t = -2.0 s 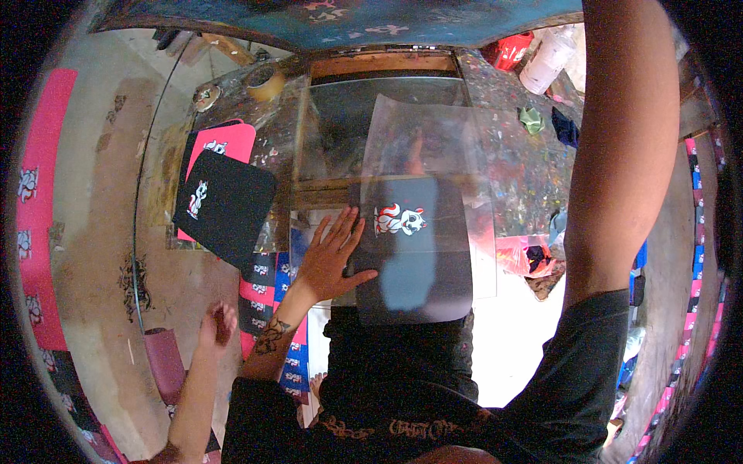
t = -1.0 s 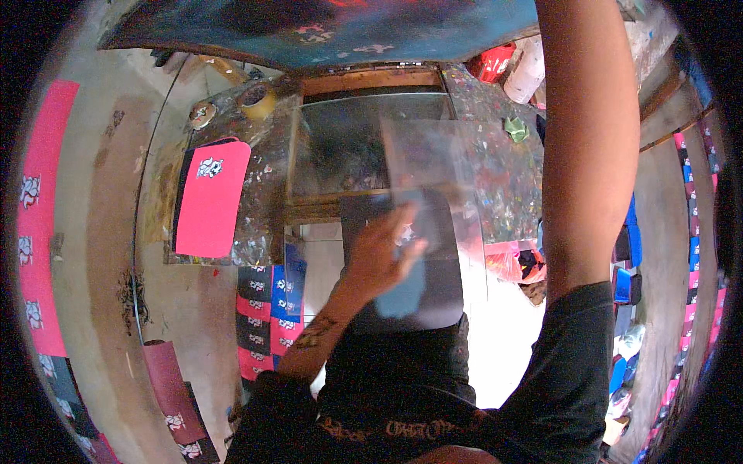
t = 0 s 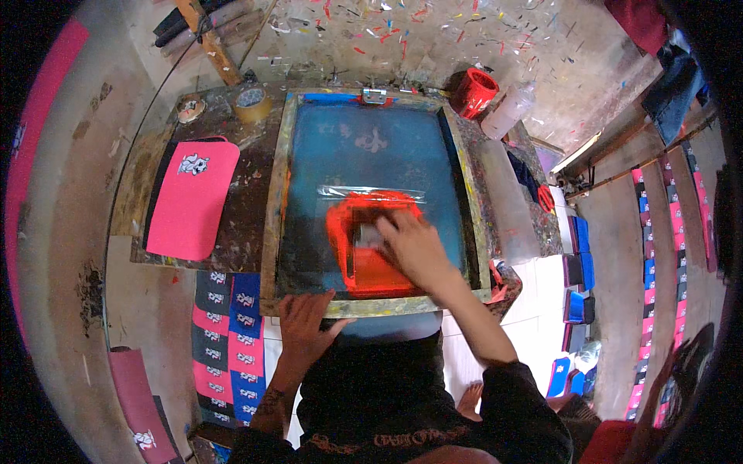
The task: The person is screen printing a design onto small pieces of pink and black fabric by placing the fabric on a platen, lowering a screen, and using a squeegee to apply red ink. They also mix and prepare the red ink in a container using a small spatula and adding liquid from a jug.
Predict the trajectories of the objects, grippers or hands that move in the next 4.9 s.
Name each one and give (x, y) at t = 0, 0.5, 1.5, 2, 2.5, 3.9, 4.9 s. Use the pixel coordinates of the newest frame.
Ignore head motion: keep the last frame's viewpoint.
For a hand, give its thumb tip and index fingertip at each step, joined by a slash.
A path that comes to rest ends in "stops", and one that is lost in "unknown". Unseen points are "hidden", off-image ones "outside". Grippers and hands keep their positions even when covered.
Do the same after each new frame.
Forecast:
black fabric piece with fox print: (392, 328) (392, 328) (392, 328) (392, 328) (392, 328) hidden (392, 277)
wood-framed blue printing screen: (374, 197) (375, 194) (369, 199) (370, 207) (372, 203) (375, 200) (377, 66)
ink-stained squeegee: (381, 232) (438, 218) (375, 210) (401, 242) (358, 203) (381, 293) hidden
left hand: (350, 322)/(331, 292) (329, 304)/(301, 274) (294, 277)/(271, 258) (292, 280)/(271, 261) (294, 279)/(273, 259) (327, 313)/(308, 286) (345, 233)/(335, 208)
right hand: (380, 246)/(389, 229) (424, 215)/(439, 215) (380, 223)/(377, 209) (395, 259)/(414, 245) (366, 212)/(359, 192) (365, 314)/(373, 296) (432, 109)/(453, 45)

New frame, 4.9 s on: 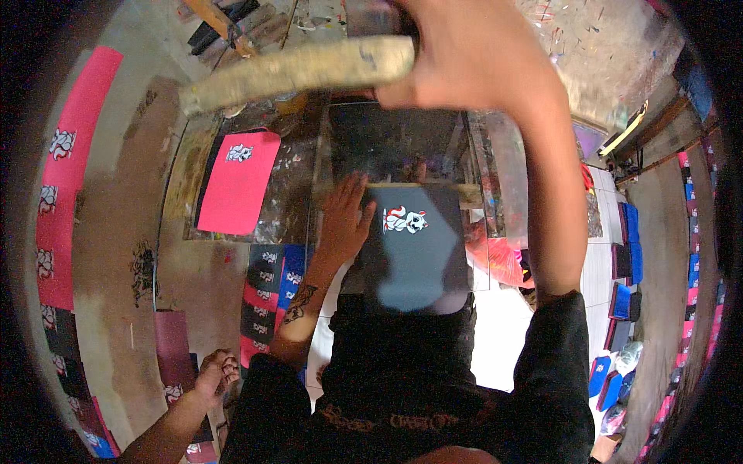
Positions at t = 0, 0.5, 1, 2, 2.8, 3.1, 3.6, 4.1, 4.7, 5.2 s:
black fabric piece with fox print: (414, 248) (350, 224) (247, 191) hidden hidden hidden hidden hidden hidden hidden
wood-framed blue printing screen: (389, 52) (382, 38) (397, 31) (407, 178) stops
ink-stained squeegee: hidden hidden hidden (389, 268) (398, 270) (400, 271) (413, 271) (422, 279) (410, 246) (408, 248)
red ink container: (500, 73) (500, 73) (500, 73) (500, 73) (482, 51) (464, 74) (301, 171) (341, 206) (339, 216) (336, 221)
left hand: (374, 208)/(364, 186) (288, 197)/(286, 193) (215, 176)/(177, 178) (381, 240)/(378, 206) (481, 57)/(462, 36) (468, 53)/(447, 24) (337, 207)/(284, 154) (371, 240)/(323, 186) (377, 247)/(319, 203) (377, 253)/(313, 214)
right hand: (398, 83)/(414, 24) outside outside (382, 296)/(381, 274) (366, 288)/(363, 265) (395, 302)/(390, 278) (410, 298)/(416, 269) (424, 295)/(422, 276) (395, 267)/(403, 238) (391, 262)/(409, 238)

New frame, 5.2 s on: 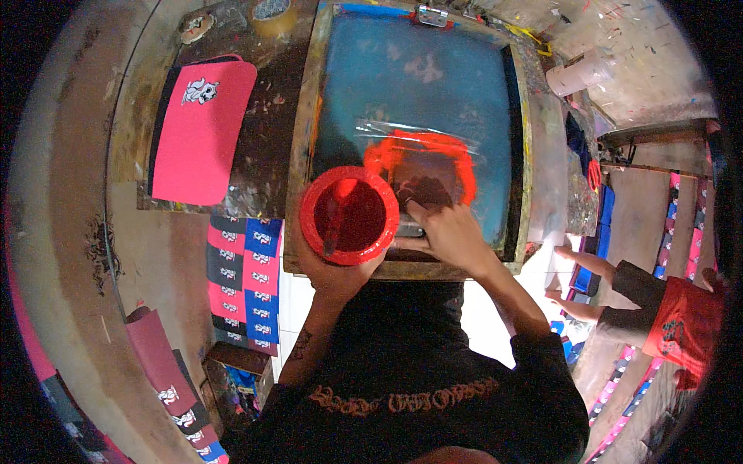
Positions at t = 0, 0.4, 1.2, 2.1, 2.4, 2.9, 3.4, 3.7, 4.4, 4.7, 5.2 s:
ink-stained squeegee: (418, 229) (416, 219) (413, 213) (436, 187) (329, 144) (297, 145) (308, 146) (319, 146) (322, 130) (309, 142) (279, 159)
small ink-covered spoon: (336, 223) (336, 223) (336, 223) hidden hidden hidden (377, 194) (388, 176) (445, 168) (464, 260) (358, 242)
left hand: (388, 243)/(310, 194) (386, 241)/(311, 193) (386, 235)/(313, 191) (271, 255)/(206, 206) (268, 73)/(329, 52) (250, 92)/(293, 86) (262, 91)/(300, 88) (278, 89)/(315, 89) (298, 74)/(319, 78) (277, 83)/(298, 85) (238, 114)/(268, 101)
right hand: (398, 246)/(418, 214) (395, 239)/(413, 206) (390, 234)/(407, 200) (404, 154)/(398, 157) (294, 91)/(310, 88) (339, 250)/(333, 237) (394, 197)/(404, 184) (407, 154)/(410, 153) (522, 150)/(522, 148) (484, 316)/(489, 306) (373, 307)/(371, 304)

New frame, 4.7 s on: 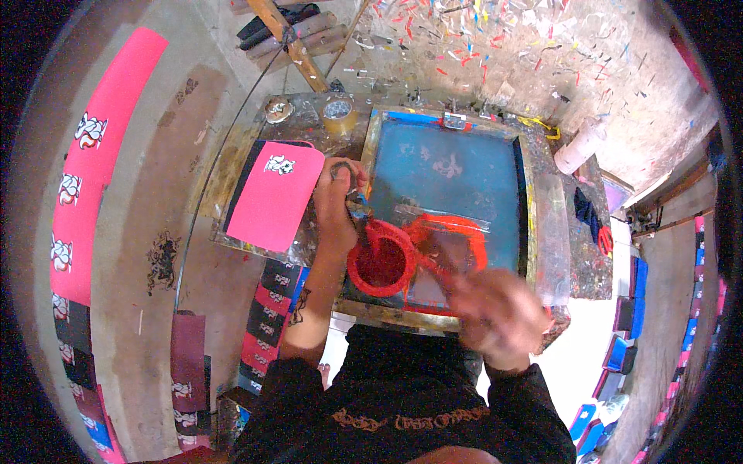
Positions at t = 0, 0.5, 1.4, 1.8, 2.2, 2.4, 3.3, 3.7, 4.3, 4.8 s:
ink-stained squeegee: (358, 206) (340, 211) (341, 229) (342, 221) (333, 228) (334, 224) (346, 202) (350, 195) (354, 195) (328, 202)
small ink-covered spoon: (439, 269) (381, 274) (386, 272) (373, 290) (379, 275) (396, 268) (406, 214) (414, 228) (412, 233) (396, 248)
left hand: (342, 168)/(354, 171) (320, 180)/(336, 177) (312, 210)/(326, 194) (309, 203)/(322, 184) (297, 211)/(312, 188) (302, 204)/(317, 184) (342, 176)/(357, 164) (330, 158)/(341, 159) (326, 162)/(334, 161) (296, 168)/(311, 169)
right hand: (448, 300)/(451, 293) (387, 323)/(384, 313) (394, 324)/(388, 303) (373, 358)/(376, 350) (388, 331)/(373, 317) (412, 284)/(412, 275) (435, 171)/(432, 177) (450, 191)/(447, 200) (444, 201)/(440, 213) (409, 247)/(402, 237)

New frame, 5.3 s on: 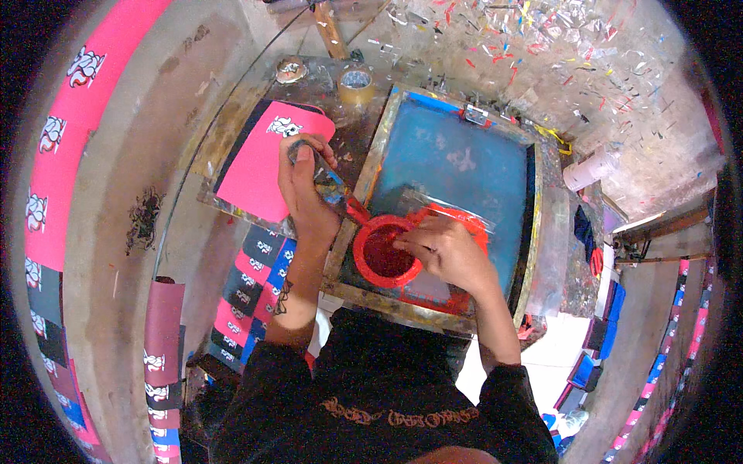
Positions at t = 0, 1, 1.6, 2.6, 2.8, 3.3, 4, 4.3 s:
ink-stained squeegee: (332, 188) (440, 207) (444, 295) (472, 331) stops
red ink container: (388, 252) (388, 252) (385, 251) (456, 280) (456, 273) (454, 265) stops
small ink-covered spoon: (392, 249) hidden hidden (460, 293) (482, 286) (499, 281) (468, 273) (463, 273)
left hand: (303, 144)/(318, 146) (439, 145)/(466, 158) (404, 288)/(363, 216) (449, 309)/(455, 251) (450, 304)/(452, 239) (448, 295)/(447, 228) stops
right hand: (407, 253)/(396, 245) (438, 234)/(448, 173) (460, 319)/(464, 302) (469, 312)/(472, 298) (497, 310)/(501, 299) (521, 312)/(532, 307) (484, 286)/(486, 276) (481, 281)/(482, 272)

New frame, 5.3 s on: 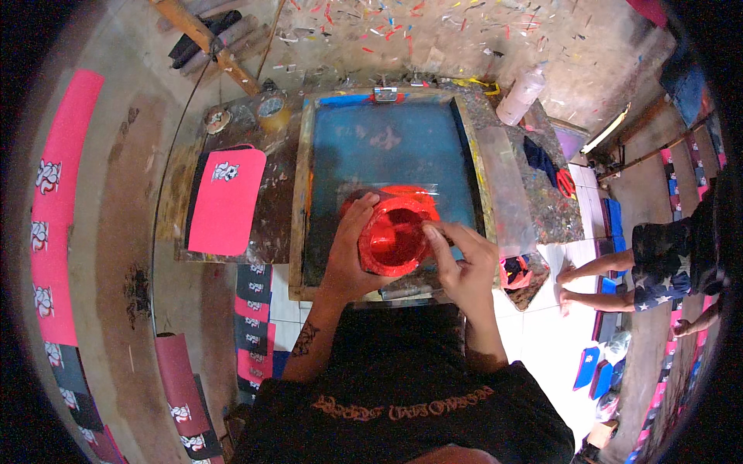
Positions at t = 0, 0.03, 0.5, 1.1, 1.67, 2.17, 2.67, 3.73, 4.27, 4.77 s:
small ink-covered spoon: (409, 227) (408, 228) (404, 238) (401, 241) (411, 229) (405, 240) (407, 240) (416, 231) (421, 229) hidden
right hand: (426, 238)/(422, 230) (425, 238)/(422, 230) (419, 244)/(418, 236) (419, 242)/(418, 235) (424, 239)/(422, 232) (426, 243)/(424, 237) (425, 245)/(423, 237) (441, 239)/(440, 232) (458, 238)/(457, 234) unknown

